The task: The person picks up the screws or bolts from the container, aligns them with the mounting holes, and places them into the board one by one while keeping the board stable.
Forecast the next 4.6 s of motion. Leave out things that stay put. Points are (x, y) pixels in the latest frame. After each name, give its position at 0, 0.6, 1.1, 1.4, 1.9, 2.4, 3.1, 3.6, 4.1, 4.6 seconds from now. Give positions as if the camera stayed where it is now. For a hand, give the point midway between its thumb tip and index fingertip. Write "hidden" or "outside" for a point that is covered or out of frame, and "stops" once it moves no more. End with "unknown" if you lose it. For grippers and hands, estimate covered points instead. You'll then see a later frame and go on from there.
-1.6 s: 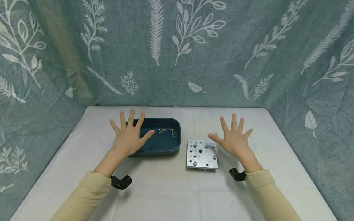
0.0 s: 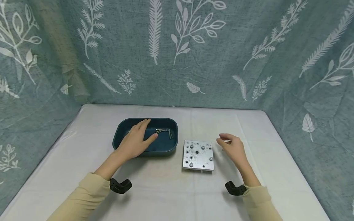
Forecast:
small silver screw: (158, 132) (158, 132) (158, 132) (158, 132) (158, 132) (160, 132) (159, 135) (158, 129) (173, 127) (192, 140)
left hand: (148, 126) (150, 128) (152, 128) (151, 128) (151, 132) (152, 132) (151, 134) (150, 129) (163, 126) (183, 138)
right hand: (210, 136) (204, 146) stops

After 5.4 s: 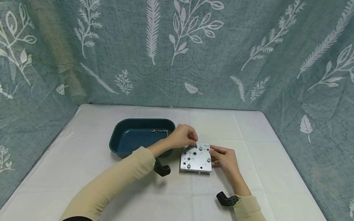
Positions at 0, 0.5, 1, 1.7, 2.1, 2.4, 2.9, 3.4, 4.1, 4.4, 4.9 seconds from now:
small silver screw: (155, 131) (155, 131) (155, 131) (155, 131) (155, 131) (155, 131) (154, 132) (154, 133) (163, 128) (178, 134) (186, 147)
left hand: (188, 140) (188, 141) (190, 143) (159, 125) (147, 129) (146, 131) (148, 132) (146, 133) (155, 128) (168, 133) (176, 143)

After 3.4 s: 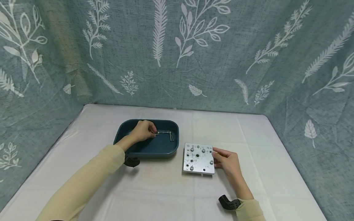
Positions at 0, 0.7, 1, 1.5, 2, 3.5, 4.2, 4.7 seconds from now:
small silver screw: (158, 134) (167, 129) (181, 136) (189, 149) (187, 152) hidden (187, 155) (187, 155)
left hand: (150, 134) (159, 129) (172, 134) (180, 145) (181, 148) (182, 152) (178, 144) (155, 125)

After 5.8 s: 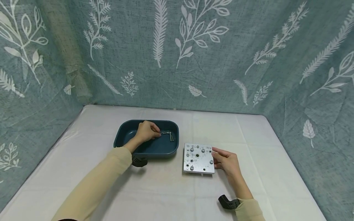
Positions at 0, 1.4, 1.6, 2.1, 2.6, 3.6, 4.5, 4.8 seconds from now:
small silver screw: (162, 134) (182, 139) (188, 143) (190, 158) stops
left hand: (154, 133) (175, 133) (180, 138) (184, 153) (186, 155) (180, 143) (160, 129) (161, 131)

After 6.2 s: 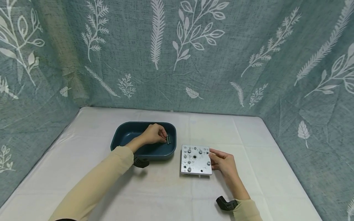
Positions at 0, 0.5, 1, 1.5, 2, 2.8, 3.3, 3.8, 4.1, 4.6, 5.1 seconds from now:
small silver screw: (166, 139) (167, 136) (176, 142) (198, 164) (202, 169) stops
left hand: (160, 139) (160, 136) (170, 139) (192, 159) (196, 166) (195, 168) (186, 143) (162, 130) (162, 133) (166, 138) (166, 140)

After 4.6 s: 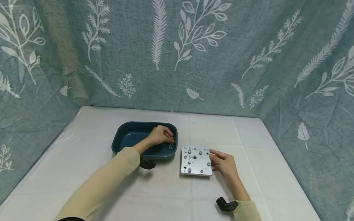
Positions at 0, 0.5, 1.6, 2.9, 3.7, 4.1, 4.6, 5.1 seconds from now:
thick silver bolt: (170, 145) (172, 143) (172, 142) (195, 156) stops
left hand: (166, 138) (166, 141) (168, 135) (190, 150) (189, 149) (170, 130) (165, 146) (164, 151)

